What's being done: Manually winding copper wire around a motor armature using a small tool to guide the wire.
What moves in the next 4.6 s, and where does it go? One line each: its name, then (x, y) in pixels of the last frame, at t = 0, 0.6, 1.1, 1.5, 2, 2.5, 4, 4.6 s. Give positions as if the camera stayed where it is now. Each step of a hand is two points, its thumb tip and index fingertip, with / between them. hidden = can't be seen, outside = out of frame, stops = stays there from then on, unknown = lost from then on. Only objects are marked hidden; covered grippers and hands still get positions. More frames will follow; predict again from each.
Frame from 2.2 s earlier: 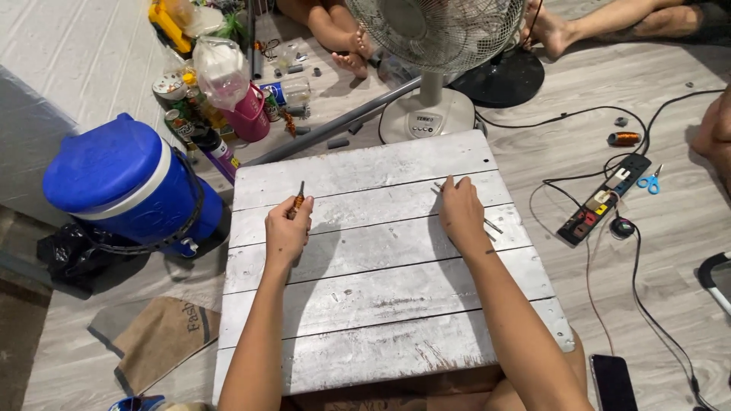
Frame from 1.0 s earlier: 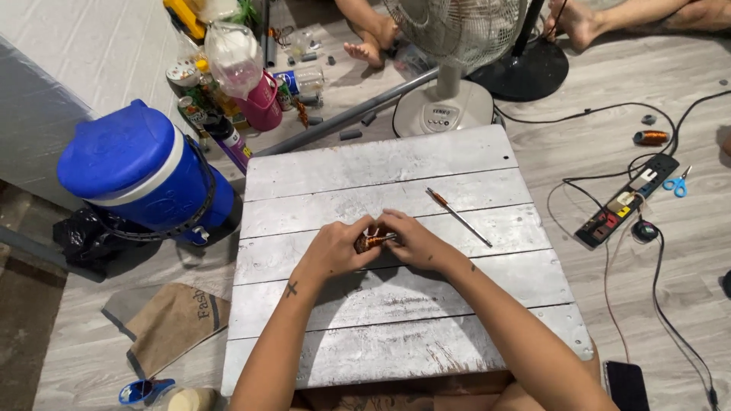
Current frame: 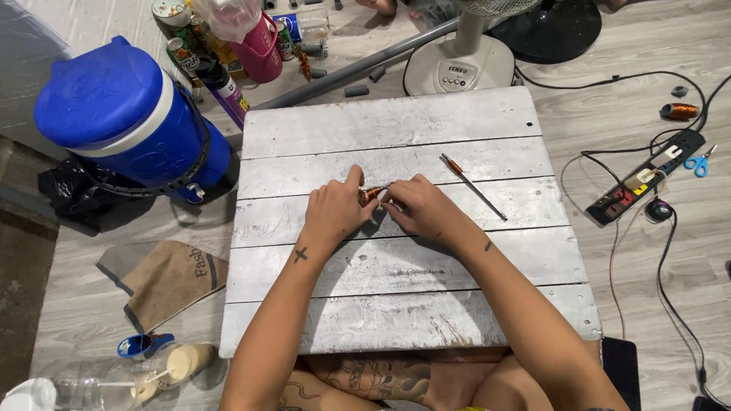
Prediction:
small copper-wound motor armature: (371, 194) (379, 205) (385, 217) (375, 193) (377, 195) (389, 214) (381, 199) (395, 213)
left hand: (378, 202)/(356, 186) (392, 215)/(371, 202) (394, 227)/(376, 202) (382, 200)/(365, 188) (388, 197)/(366, 202) (397, 227)/(373, 215) (388, 204)/(373, 203) (395, 227)/(380, 212)
right hand: (388, 209)/(390, 206) (394, 203)/(391, 201) (396, 196)/(390, 195) (393, 209)/(390, 204) (400, 205)/(393, 203) (409, 199)/(399, 201) (397, 204)/(394, 205) (399, 200)/(400, 202)

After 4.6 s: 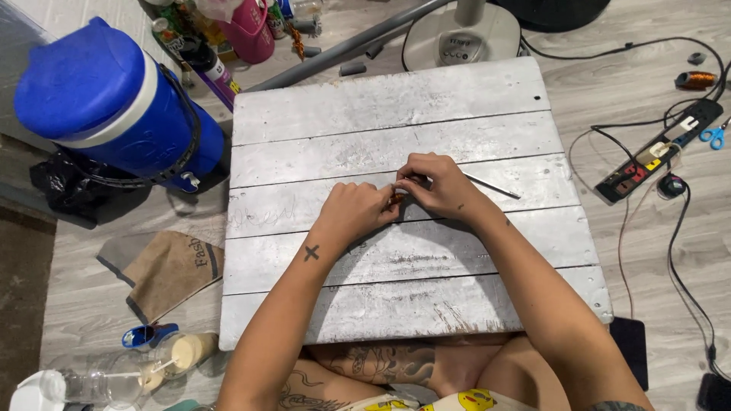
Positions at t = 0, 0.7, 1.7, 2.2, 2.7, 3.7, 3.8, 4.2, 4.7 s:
small copper-wound motor armature: (395, 196) (383, 181) (390, 187) (391, 190) (392, 188) (377, 179) (377, 180) (379, 189) (394, 210)
left hand: (396, 210)/(380, 196) (394, 185)/(381, 185) (395, 192)/(380, 189) (399, 194)/(381, 194) (395, 195)/(383, 192) (392, 185)/(379, 186) (392, 186)/(378, 190) (397, 194)/(380, 207) (401, 218)/(385, 216)

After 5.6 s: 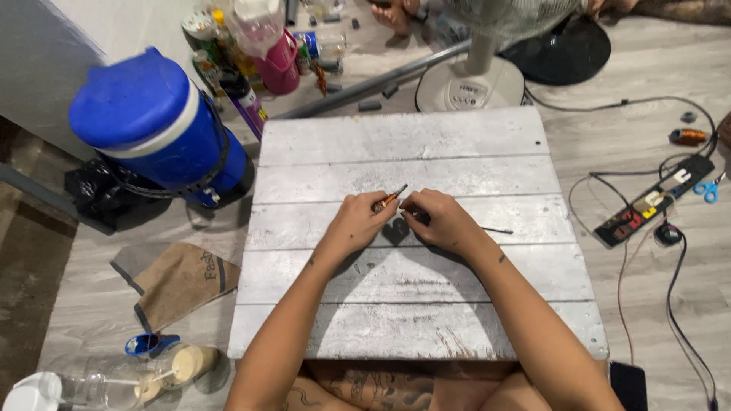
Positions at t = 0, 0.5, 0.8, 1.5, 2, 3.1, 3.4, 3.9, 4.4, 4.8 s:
small copper-wound motor armature: (387, 200) (372, 188) (330, 167) (355, 184) (394, 212) (384, 208) (402, 242) (375, 202) (393, 226) (391, 225)
thin gray pen-like tool with copper end: (488, 229) (449, 203) (486, 202) (506, 195) (501, 207) stops
left hand: (398, 203)/(388, 219) (383, 190)/(374, 206) (342, 169)/(334, 185) (364, 188)/(349, 195) (403, 220)/(388, 197) (394, 223)/(374, 210) (399, 257)/(392, 238) (397, 227)/(383, 199) (400, 235)/(390, 233) (397, 235)/(388, 227)
right hand: (407, 217)/(407, 210) (438, 209)/(426, 200) (461, 203)/(450, 196) (488, 180)/(484, 175) (408, 218)/(404, 220) (404, 217)/(403, 219) (408, 206)/(407, 207) (399, 221)/(398, 220) (407, 217)/(406, 216) (584, 268)/(582, 260)

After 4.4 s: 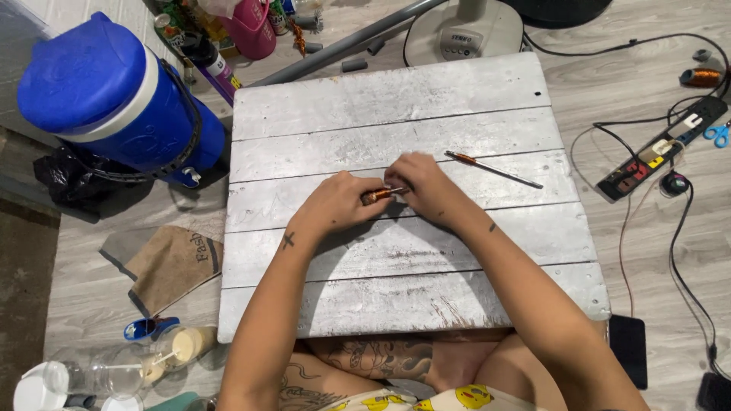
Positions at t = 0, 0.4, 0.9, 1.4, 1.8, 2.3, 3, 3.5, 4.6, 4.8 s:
small copper-wound motor armature: (379, 194) (378, 193) (375, 177) (373, 177) (370, 180) (371, 189) (372, 190) (374, 190) (360, 182) (374, 196)
black smartphone with pinkish charging cable: (628, 349) (622, 343) (618, 340) (616, 343) (614, 337) (611, 282) (597, 249) (605, 248) stops
left hand: (387, 203)/(376, 201) (384, 203)/(375, 195) (383, 189)/(372, 185) (379, 187)/(367, 187) (379, 189)/(360, 191) (385, 194)/(365, 199) (384, 197)/(367, 201) (387, 198)/(370, 201) (373, 189)/(360, 193) (383, 209)/(370, 204)
right hand: (393, 184)/(392, 182) (581, 224)/(578, 216) (585, 379)/(598, 353) (650, 395)/(666, 377) (601, 344)/(647, 338) (590, 296)/(630, 284) (592, 254)/(617, 245) (695, 156)/(694, 143) (383, 177)/(379, 176) (384, 170)/(384, 169)

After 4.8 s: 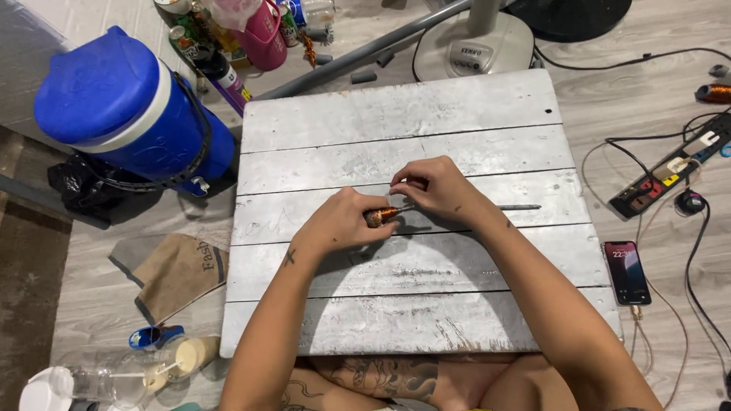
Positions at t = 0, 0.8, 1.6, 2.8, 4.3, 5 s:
small copper-wound motor armature: (385, 213) (364, 199) (373, 187) (301, 149) (409, 224) (380, 190)
thin gray pen-like tool with copper end: (503, 207) (503, 207) (503, 207) (496, 172) (475, 197) (475, 197)
left hand: (394, 227)/(381, 221) (374, 215)/(369, 197) (388, 202)/(376, 195) (309, 145)/(316, 165) (408, 242)/(392, 224) (392, 205)/(377, 207)
right hand: (395, 187)/(395, 186) (388, 197)/(386, 196) (394, 202)/(397, 201) (483, 165)/(481, 159) (414, 197)/(417, 191) (404, 212)/(405, 208)

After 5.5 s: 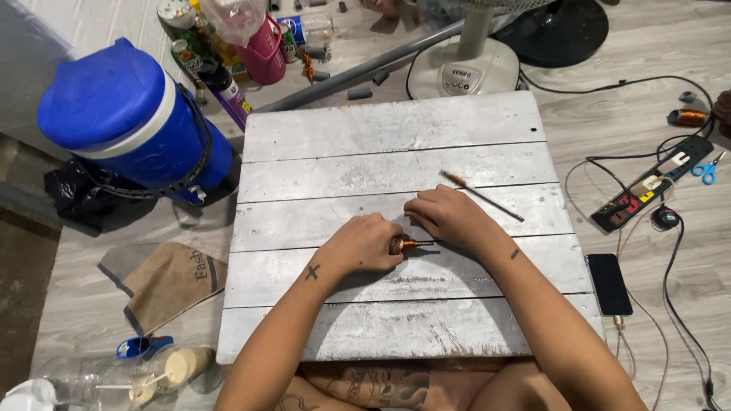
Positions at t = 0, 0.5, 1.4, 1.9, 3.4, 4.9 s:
small copper-wound motor armature: (407, 243) (384, 210) (406, 241) (391, 207) (302, 160) (375, 210)
left hand: (401, 259)/(391, 248) (387, 225)/(373, 223) (401, 254)/(388, 250) (409, 230)/(391, 204) (314, 152)/(316, 171) (385, 220)/(377, 226)
right hand: (411, 213)/(414, 212) (394, 225)/(393, 222) (414, 218)/(414, 215) (411, 221)/(412, 221) (459, 190)/(456, 182) (396, 224)/(399, 219)

